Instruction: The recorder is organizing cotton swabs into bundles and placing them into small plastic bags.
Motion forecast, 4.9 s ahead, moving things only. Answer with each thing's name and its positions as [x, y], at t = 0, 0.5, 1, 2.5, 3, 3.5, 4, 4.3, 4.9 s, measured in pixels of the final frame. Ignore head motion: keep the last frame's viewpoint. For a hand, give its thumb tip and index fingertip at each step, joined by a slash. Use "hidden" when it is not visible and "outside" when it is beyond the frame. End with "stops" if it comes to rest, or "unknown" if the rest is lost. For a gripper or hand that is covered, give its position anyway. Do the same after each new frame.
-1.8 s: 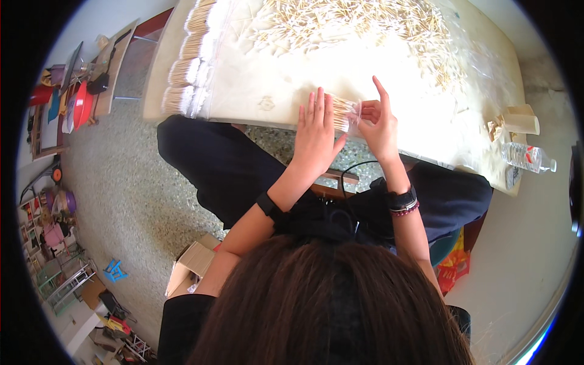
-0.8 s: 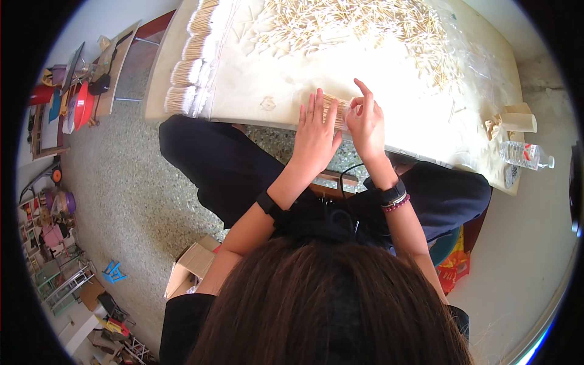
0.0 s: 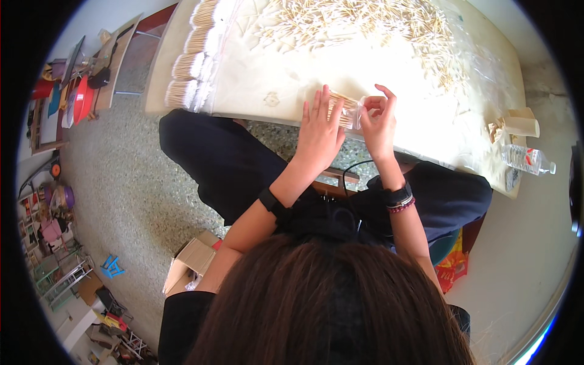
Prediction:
left hand: [340, 129]/[341, 99] [342, 130]/[344, 95] [353, 131]/[343, 95] [341, 106]/[346, 88] [340, 110]/[338, 76] [340, 109]/[334, 75] unknown
right hand: [363, 108]/[378, 85] [361, 105]/[379, 80] [363, 106]/[376, 81] [356, 110]/[377, 79] [359, 106]/[383, 76] [356, 108]/[368, 78] [357, 104]/[361, 84] [357, 104]/[360, 86] [356, 102]/[375, 79]

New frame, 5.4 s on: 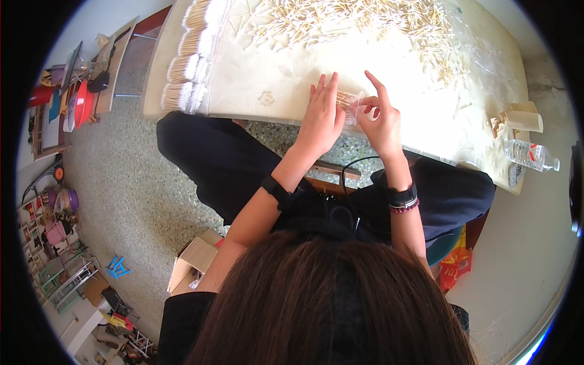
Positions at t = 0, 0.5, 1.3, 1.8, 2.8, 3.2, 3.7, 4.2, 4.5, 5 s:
small clear plastic bag of cotton swabs: [339, 106] [341, 108] [342, 109] [345, 108] [338, 101] [336, 103] [334, 101] [315, 98] [270, 84] [272, 84]
left hand: [339, 107]/[335, 75] [341, 110]/[344, 84] [348, 111]/[341, 81] [348, 102]/[340, 76] [360, 95]/[349, 75] [359, 96]/[349, 76] [350, 99]/[355, 75] [331, 90]/[341, 68] [294, 70]/[312, 49] [346, 101]/[350, 73]
right hand: [355, 106]/[367, 73] [357, 109]/[372, 73] [360, 108]/[372, 72] [370, 105]/[384, 72] [381, 100]/[384, 79] [379, 100]/[382, 79] [377, 104]/[380, 83] [392, 125]/[444, 31] unknown

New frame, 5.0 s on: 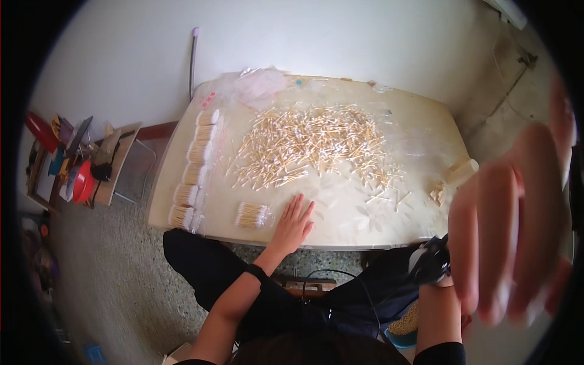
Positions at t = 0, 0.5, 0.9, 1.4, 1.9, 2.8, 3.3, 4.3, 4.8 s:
small bunch of loose cotton swabs: hidden hidden [375, 133] [388, 125] [347, 174] [341, 207] [348, 206] [338, 213] [332, 217]

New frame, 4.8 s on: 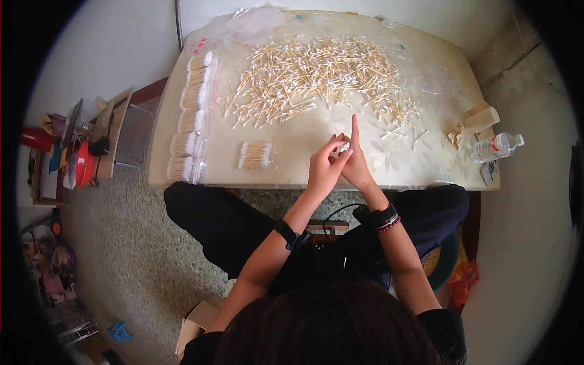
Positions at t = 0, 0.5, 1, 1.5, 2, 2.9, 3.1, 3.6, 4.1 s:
small bunch of loose cotton swabs: [342, 151] [330, 151] [329, 148] [330, 144] [322, 144] [326, 145] [325, 141] [325, 141] [328, 149]
left hand: [349, 151]/[346, 143] [332, 148]/[329, 139] [324, 143]/[322, 138] [325, 141]/[324, 138] [319, 144]/[315, 131] [323, 163]/[320, 139] [323, 157]/[319, 133] [327, 157]/[320, 134] [328, 169]/[321, 146]
right hand: [330, 152]/[357, 115] [331, 162]/[330, 132] [332, 136]/[332, 145] [334, 134]/[336, 141] [325, 163]/[330, 136] [329, 170]/[330, 137] [329, 169]/[328, 132] [328, 167]/[330, 131] [332, 176]/[333, 143]

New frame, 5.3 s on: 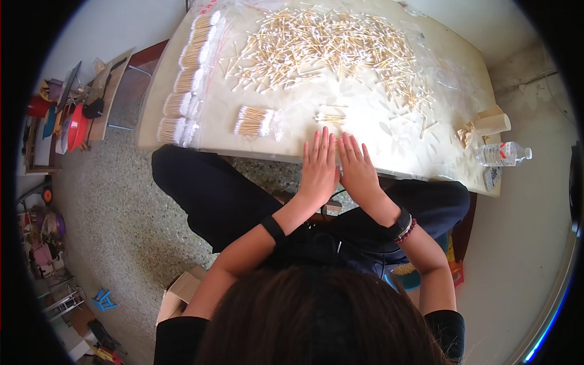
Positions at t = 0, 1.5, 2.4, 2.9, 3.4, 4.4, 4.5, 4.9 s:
left hand: [335, 166]/[330, 136] [333, 142]/[320, 110] [326, 145]/[324, 118] [327, 142]/[325, 115] [326, 143]/[324, 117] [309, 102]/[301, 91] [310, 100]/[301, 90] [313, 98]/[309, 87]
right hand: [342, 167]/[340, 139] [352, 132]/[371, 112] [332, 144]/[338, 123] [333, 140]/[339, 120] [331, 143]/[339, 122] [361, 113]/[368, 100] [361, 112]/[368, 99] [363, 106]/[366, 94]

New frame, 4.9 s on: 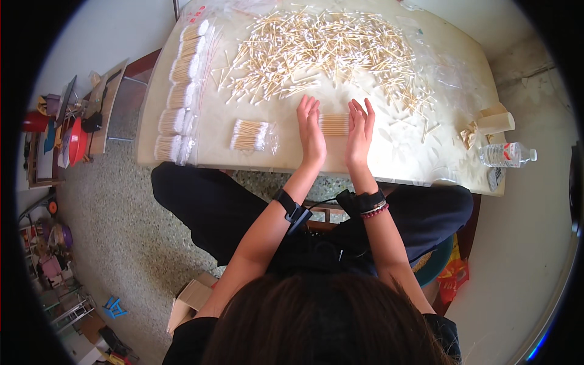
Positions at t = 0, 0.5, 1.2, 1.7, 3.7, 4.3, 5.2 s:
right hand: [361, 113]/[365, 99] [357, 117]/[363, 103] [340, 153]/[342, 128] [340, 153]/[340, 129] [335, 147]/[344, 120] unknown

